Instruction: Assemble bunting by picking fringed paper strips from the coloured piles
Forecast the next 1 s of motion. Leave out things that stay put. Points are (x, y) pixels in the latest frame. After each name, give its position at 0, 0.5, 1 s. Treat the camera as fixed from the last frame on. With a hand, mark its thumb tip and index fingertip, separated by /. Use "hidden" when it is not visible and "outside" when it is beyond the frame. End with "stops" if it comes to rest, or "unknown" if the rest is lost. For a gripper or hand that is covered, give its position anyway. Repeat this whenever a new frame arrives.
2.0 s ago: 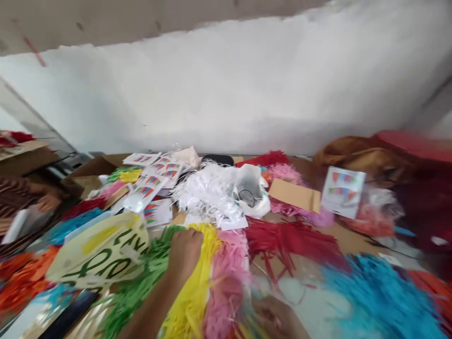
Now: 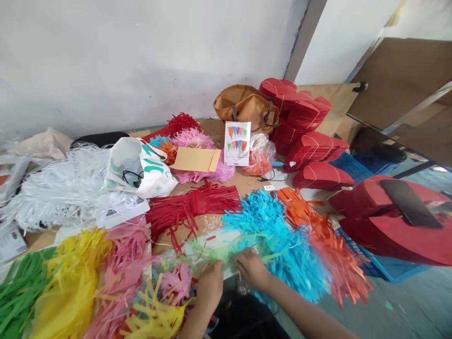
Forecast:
left hand: (218, 271)/(225, 267) (217, 255)/(216, 257) (215, 255)/(215, 254)
right hand: (238, 266)/(233, 264) (235, 250)/(237, 254) (235, 250)/(237, 251)

